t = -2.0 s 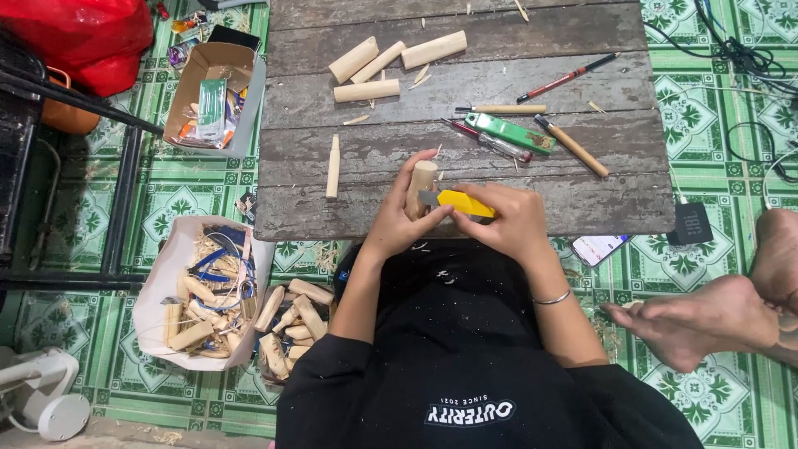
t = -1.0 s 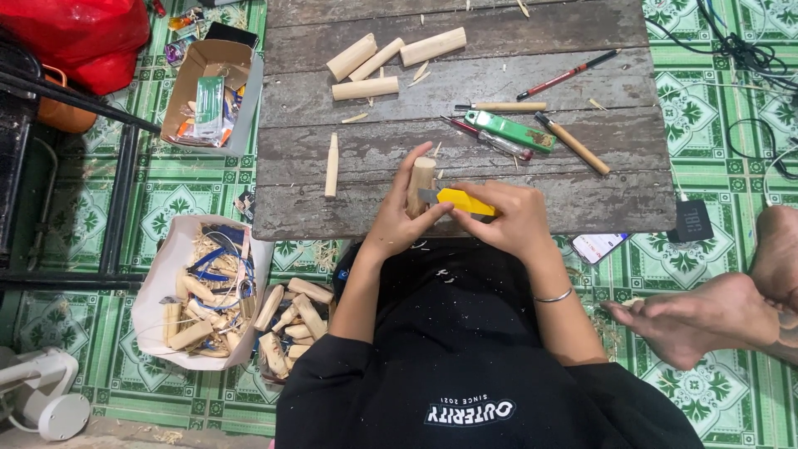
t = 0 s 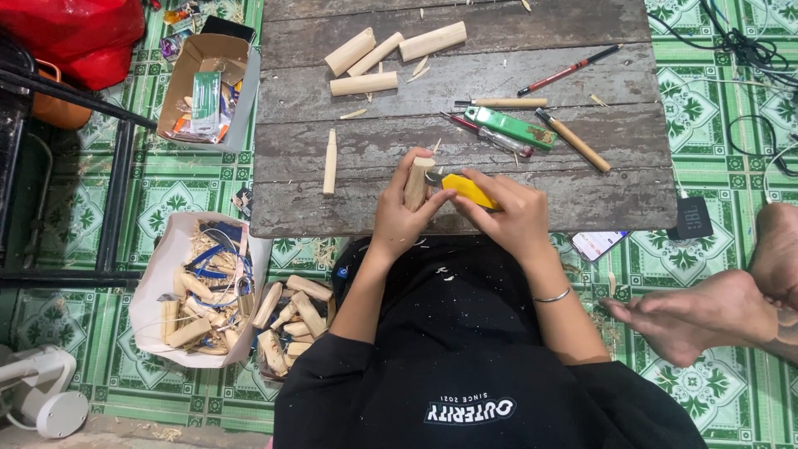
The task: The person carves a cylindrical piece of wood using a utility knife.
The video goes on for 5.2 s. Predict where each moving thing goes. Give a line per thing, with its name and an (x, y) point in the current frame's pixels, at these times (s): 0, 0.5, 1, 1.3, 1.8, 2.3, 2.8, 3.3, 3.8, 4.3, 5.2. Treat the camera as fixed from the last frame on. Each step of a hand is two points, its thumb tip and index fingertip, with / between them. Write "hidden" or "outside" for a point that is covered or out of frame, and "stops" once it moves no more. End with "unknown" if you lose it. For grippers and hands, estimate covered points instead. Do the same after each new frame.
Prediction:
yellow utility knife: (469, 191) (465, 199) (468, 193) (472, 187) (466, 199) (476, 183) (465, 196) (467, 193) (468, 192) (479, 178) (465, 197)
right hand: (458, 200)/(463, 174) (451, 207)/(456, 184) (455, 200)/(464, 179) (458, 195)/(471, 177) (451, 209)/(461, 187) (463, 189)/(476, 177) (453, 206)/(462, 184) (457, 201)/(466, 180) (459, 197)/(469, 180) (466, 185)/(479, 172) (455, 204)/(463, 183)

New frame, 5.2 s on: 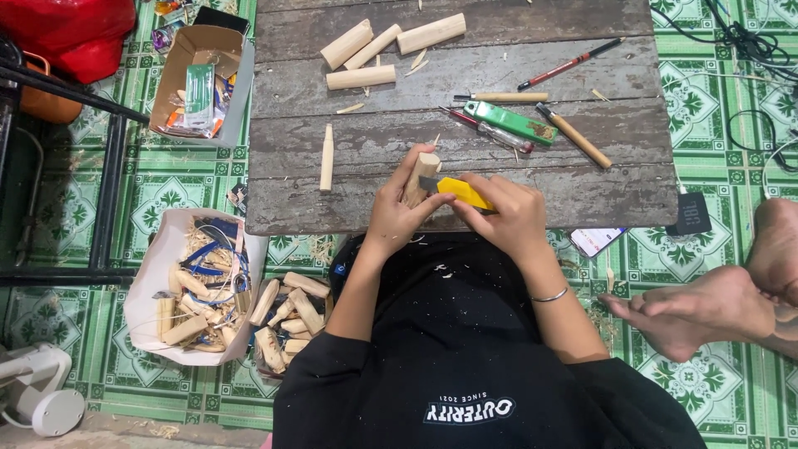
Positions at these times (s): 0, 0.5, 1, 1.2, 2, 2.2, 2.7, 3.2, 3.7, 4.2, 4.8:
yellow utility knife: (464, 193) (465, 191) (504, 164) (468, 190) (466, 195) (467, 195) (470, 193) (473, 190) (457, 166) (452, 182) (454, 180)
left hand: (456, 197)/(432, 145) (459, 194)/(431, 143) (453, 189)/(426, 147) (452, 193)/(419, 137) (453, 207)/(435, 158) (454, 206)/(437, 164) (458, 203)/(440, 159) (461, 198)/(444, 155) (441, 174)/(416, 144) (442, 196)/(420, 154) (448, 186)/(423, 149)
right hand: (454, 201)/(462, 180) (454, 198)/(463, 178) (486, 171)/(495, 158) (449, 201)/(459, 179) (479, 177)/(486, 207) (483, 176)/(491, 208) (497, 171)/(498, 210) (503, 170)/(500, 209) (482, 149)/(481, 191) (468, 157)/(475, 196) (477, 156)/(478, 195)

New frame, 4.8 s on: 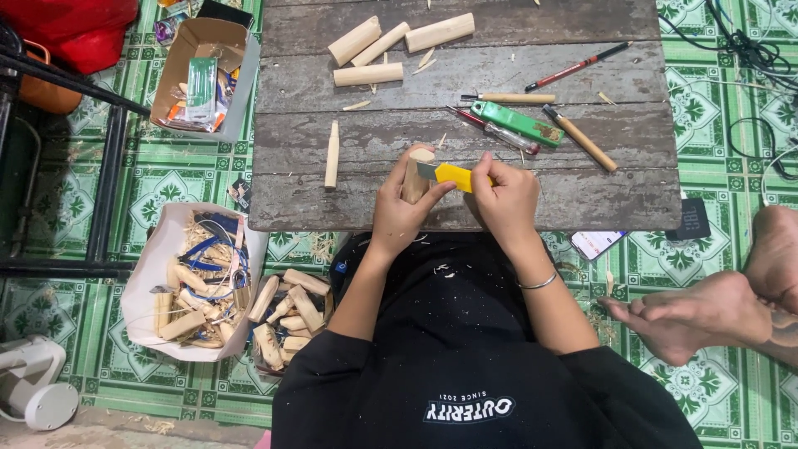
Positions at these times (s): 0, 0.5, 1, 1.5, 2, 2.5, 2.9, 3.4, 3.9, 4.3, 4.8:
yellow utility knife: (460, 180) (462, 178) (456, 187) (455, 187) (459, 185) (458, 180) (455, 181) (453, 183) (453, 181) (450, 172) (444, 184)
left hand: (455, 185)/(430, 148) (457, 185)/(432, 148) (455, 190)/(419, 133) (457, 196)/(420, 135) (462, 195)/(429, 147) (457, 187)/(425, 144) (454, 189)/(424, 147) (449, 187)/(409, 131) (454, 190)/(427, 151) (448, 180)/(409, 134) (442, 181)/(408, 134)
right hand: (484, 157)/(484, 195) (486, 157)/(486, 197) (469, 162)/(477, 199) (472, 162)/(476, 198) (487, 159)/(487, 199) (480, 156)/(482, 195) (475, 158)/(480, 193) (458, 162)/(475, 192) (457, 162)/(474, 192) (453, 182)/(460, 176) (442, 197)/(442, 173)

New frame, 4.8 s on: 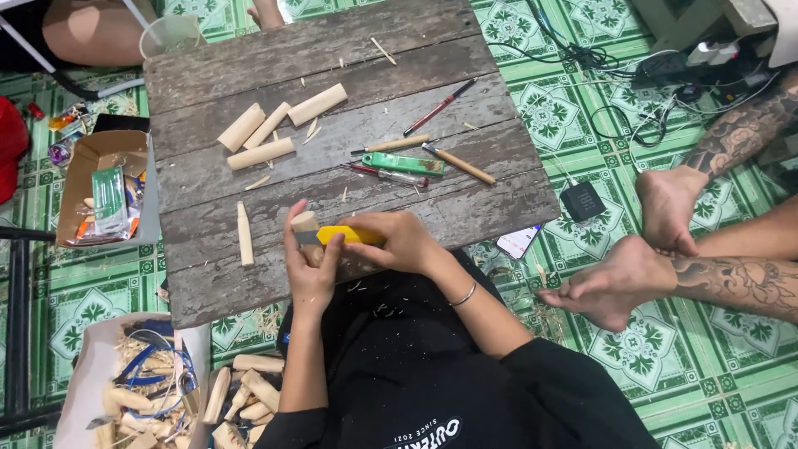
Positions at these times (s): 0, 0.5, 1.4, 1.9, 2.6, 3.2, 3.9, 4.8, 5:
cylindrical piece of wood: (308, 238) (309, 241) (332, 236) (329, 236) (331, 238) (325, 240) stops
yellow utility knife: (347, 236) (350, 222) (364, 232) (361, 229) (369, 220) (363, 235) (364, 225) (364, 239) (363, 242)
left hand: (342, 235)/(300, 201) (336, 228)/(300, 208) (366, 241)/(325, 205) (363, 238)/(322, 207) (364, 233)/(331, 210) (363, 244)/(316, 204) (364, 229)/(318, 202) (341, 245)/(308, 202) (364, 254)/(307, 199)
right hand: (347, 248)/(342, 227) (347, 236)/(344, 214) (362, 212)/(385, 230) (359, 213)/(385, 230) (371, 203)/(382, 225) (362, 216)/(384, 230) (363, 208)/(389, 228) (360, 220)/(382, 234) (360, 223)/(380, 234)

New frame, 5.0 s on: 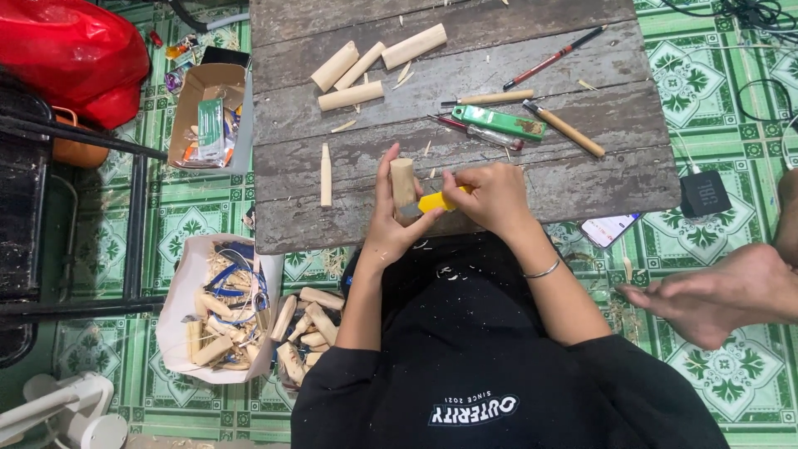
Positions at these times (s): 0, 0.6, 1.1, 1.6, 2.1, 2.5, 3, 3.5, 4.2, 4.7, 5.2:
yellow utility knife: (441, 200) (446, 190) (444, 198) (455, 181) (446, 190) (441, 199) stops
left hand: (442, 211)/(394, 145) (439, 202)/(387, 151) (442, 208)/(397, 150) (427, 204)/(389, 152) (385, 188)/(400, 159) (390, 190)/(395, 150) (439, 211)/(380, 146) stops
right hand: (442, 178)/(460, 194) (454, 166)/(464, 190) (452, 176)/(464, 196) (464, 158)/(474, 191) (447, 175)/(458, 194) stops

